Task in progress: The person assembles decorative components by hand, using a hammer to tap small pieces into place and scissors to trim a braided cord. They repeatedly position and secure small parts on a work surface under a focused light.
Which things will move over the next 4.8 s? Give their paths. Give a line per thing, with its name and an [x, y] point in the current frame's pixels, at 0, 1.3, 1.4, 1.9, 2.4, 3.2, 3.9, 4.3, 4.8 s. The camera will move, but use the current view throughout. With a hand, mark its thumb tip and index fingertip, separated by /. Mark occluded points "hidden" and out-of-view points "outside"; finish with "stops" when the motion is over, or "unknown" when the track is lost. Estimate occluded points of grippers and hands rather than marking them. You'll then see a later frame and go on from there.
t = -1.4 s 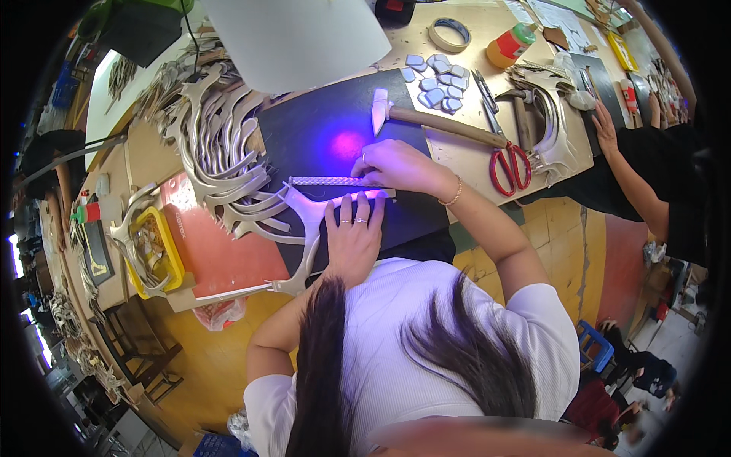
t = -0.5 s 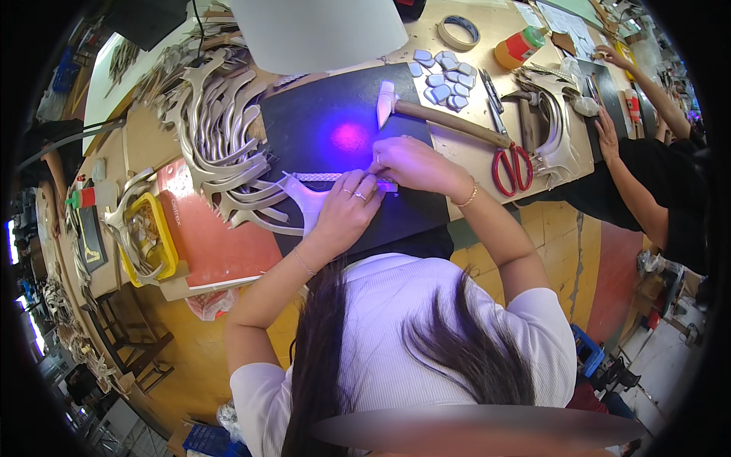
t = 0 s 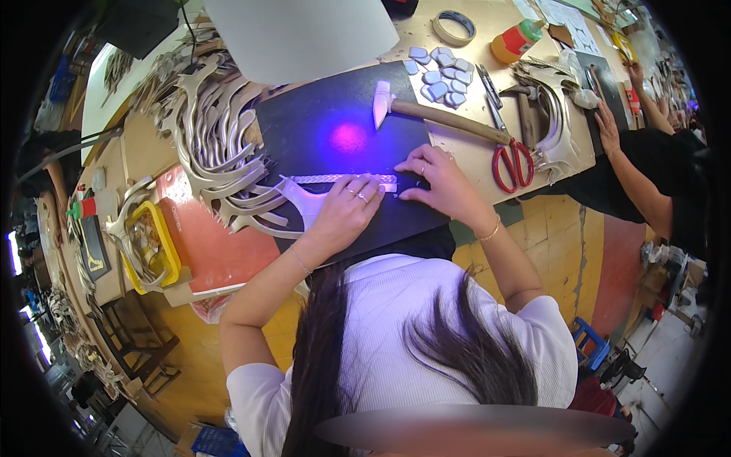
small grey rounded patch: hidden hidden hidden hidden hidden [423, 58] [395, 168] stops
left hand: [370, 208]/[379, 187] [378, 182]/[382, 167] [377, 184]/[381, 167] [378, 182]/[382, 168] stops
right hand: [403, 193]/[399, 168] [397, 176]/[400, 170] [396, 176]/[400, 169] [415, 148]/[418, 140] [416, 67]/[413, 58] [422, 67]/[428, 61] [401, 176]/[402, 169] stops

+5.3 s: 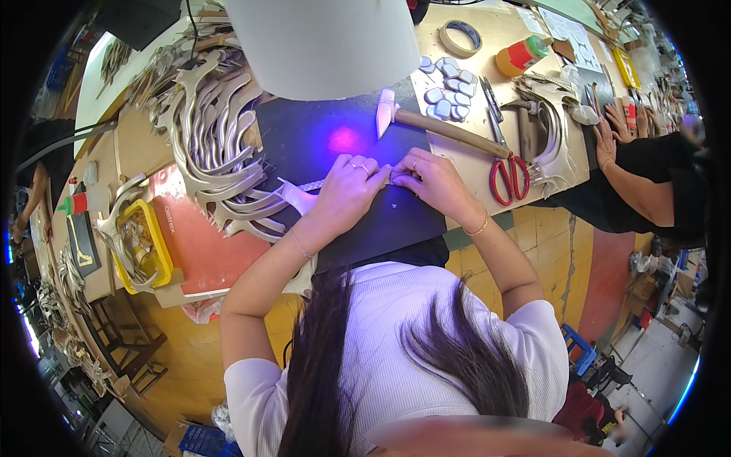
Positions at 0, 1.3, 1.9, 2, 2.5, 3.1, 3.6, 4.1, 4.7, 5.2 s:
left hand: [379, 186]/[386, 171] [378, 183]/[384, 168] [379, 179]/[386, 170] [378, 178]/[384, 168] [373, 181]/[385, 170] [375, 179]/[383, 170] [372, 181]/[382, 173] [376, 184]/[384, 173] [376, 190]/[383, 173] [374, 196]/[376, 182]

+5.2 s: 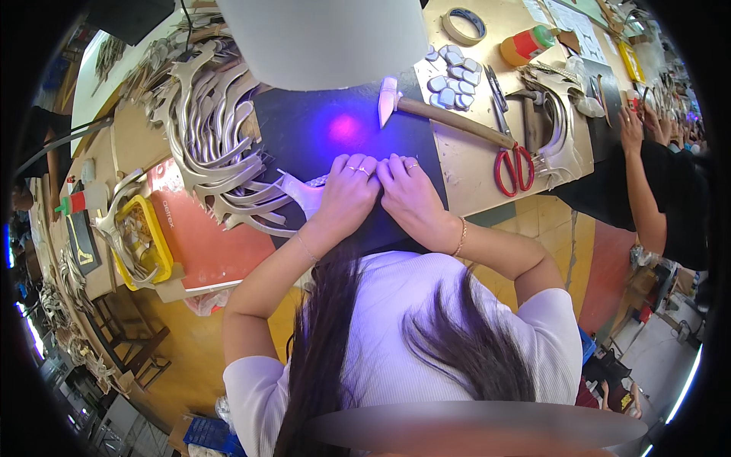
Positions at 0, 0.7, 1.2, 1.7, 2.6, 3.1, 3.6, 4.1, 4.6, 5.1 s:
gold Y-shaped leather shoe upper: [306, 198] [308, 197] [307, 198] [307, 197] [307, 197] [305, 197] [304, 197] [330, 199] [246, 160] [286, 165]
braided metallic strip: [319, 182] [322, 178] [319, 180] [319, 179] [318, 180] [317, 179] [318, 180] [367, 175] [295, 138] hidden
small grey rounded patch: [398, 164] [401, 163] [401, 164] [401, 164] [401, 164] [408, 170] [414, 175] [421, 181] [341, 71] [405, 123]
wooden-handled hammer with silver head: [437, 114] [460, 147] [452, 165] [447, 186] [461, 190] [450, 193] [452, 185] [466, 162] [487, 156] [488, 160]
left hand: [376, 186]/[378, 172] [383, 176]/[382, 167] [383, 178]/[380, 173] [383, 177]/[381, 173] [381, 180]/[379, 171] [380, 181]/[377, 173] [378, 181]/[380, 171] [313, 216]/[346, 203] [264, 169]/[269, 149] [311, 172]/[314, 160]
right hand: [395, 193]/[393, 179] [437, 138]/[437, 118] [428, 162]/[426, 133] [421, 165]/[416, 136] [428, 182]/[425, 154] [425, 188]/[417, 164] [425, 169]/[417, 141] [439, 148]/[437, 124] [463, 146]/[465, 121] [463, 151]/[465, 135]

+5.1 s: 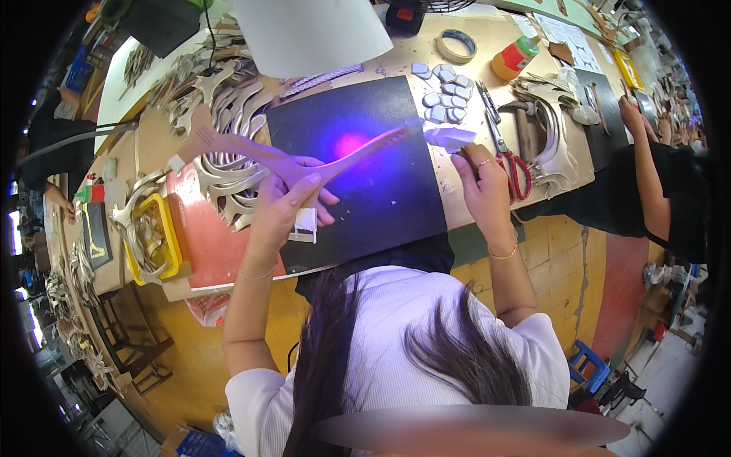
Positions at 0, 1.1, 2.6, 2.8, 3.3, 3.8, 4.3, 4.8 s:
gold Y-shaped leather shoe upper: [291, 169] [306, 162] [277, 187] [276, 199] [449, 175] [590, 95] [563, 100] [550, 114]
braided metallic strip: hidden [357, 174] [335, 191] [349, 174] [396, 122] hidden hidden hidden
small grey rounded patch: [399, 133] hidden [376, 167] hidden hidden hidden hidden hidden
wooden-handled hammer with silver head: [477, 163] [443, 172] [443, 149] [429, 133] stops
left hand: [313, 175]/[317, 167] [320, 168]/[324, 166] [299, 190]/[300, 186] [301, 203]/[304, 198] [414, 183]/[432, 127] [433, 231]/[455, 165] [414, 228]/[428, 169] [420, 238]/[430, 190]
right hand: [454, 157]/[456, 143] [414, 157]/[406, 129] [411, 137]/[400, 111] [379, 131]/[373, 122] [460, 215]/[443, 168] [583, 126]/[599, 113] [538, 114]/[563, 103] [424, 135]/[420, 108]

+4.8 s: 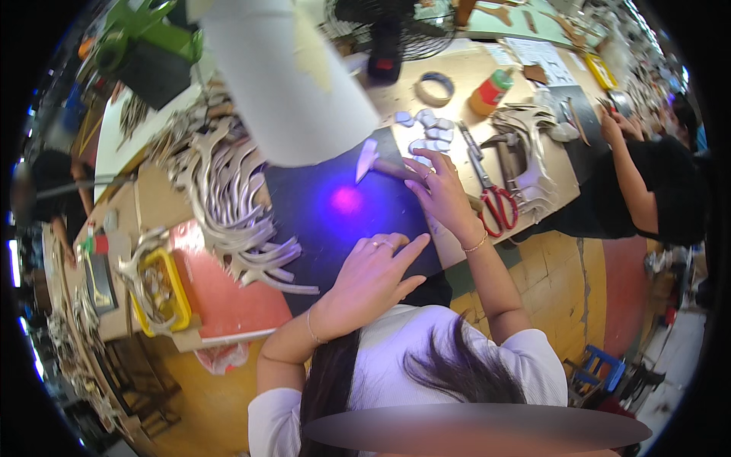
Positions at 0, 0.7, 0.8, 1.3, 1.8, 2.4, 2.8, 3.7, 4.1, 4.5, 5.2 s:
red-handled scissors: [489, 194] [489, 194] [489, 194] [489, 194] [489, 194] [489, 194] [489, 194] [489, 194] [487, 189] [498, 194] [424, 267]
braided metallic strip: hidden hidden hidden hidden hidden hidden [294, 229] [340, 239] [340, 234] [331, 237] [321, 237]
left hand: [418, 282]/[422, 237] [413, 295]/[423, 253] [413, 298]/[424, 258] [409, 305]/[423, 267] [407, 302]/[420, 261] [335, 125]/[331, 113] [363, 197]/[362, 183] [356, 231]/[354, 216] [357, 233]/[356, 219] [355, 236]/[353, 222] [357, 246]/[359, 233]
right hand: [412, 182]/[407, 157] [391, 176]/[387, 152] [390, 176]/[387, 152] [386, 179]/[384, 155] [386, 179]/[382, 153] [381, 179]/[381, 154] [377, 192]/[384, 167] [425, 208]/[428, 203] [492, 208]/[499, 190] [504, 211]/[516, 202] [422, 297]/[417, 279]

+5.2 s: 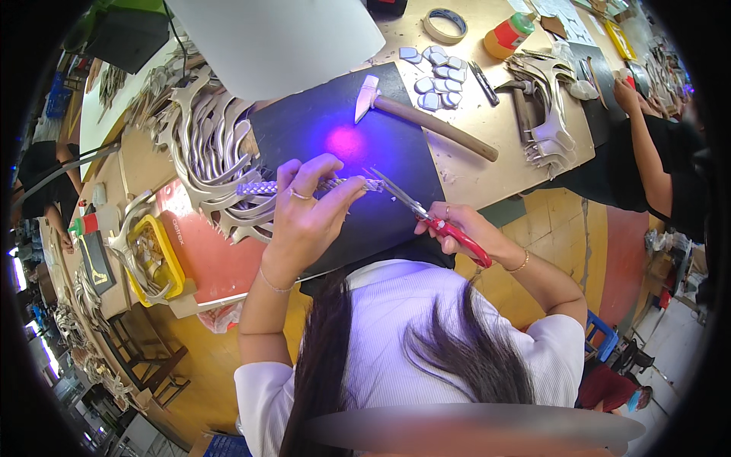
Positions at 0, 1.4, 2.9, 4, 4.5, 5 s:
red-handled scissors: [432, 219] [394, 190] [510, 143] [509, 149] [510, 166] [415, 187]
braided metallic strip: [314, 186] [352, 195] [325, 197] [307, 113] stops
braided metallic strip: hidden hidden hidden hidden [356, 144] [379, 188]
left hand: [357, 195]/[359, 181] [359, 155]/[346, 135] [345, 158]/[334, 138] [329, 54]/[325, 46] [369, 114]/[366, 83] [386, 153]/[378, 122]
right hand: [429, 254]/[423, 231] [382, 227]/[386, 199] [496, 156]/[513, 155] [503, 161]/[518, 156] [495, 184]/[486, 162] [410, 216]/[402, 200]

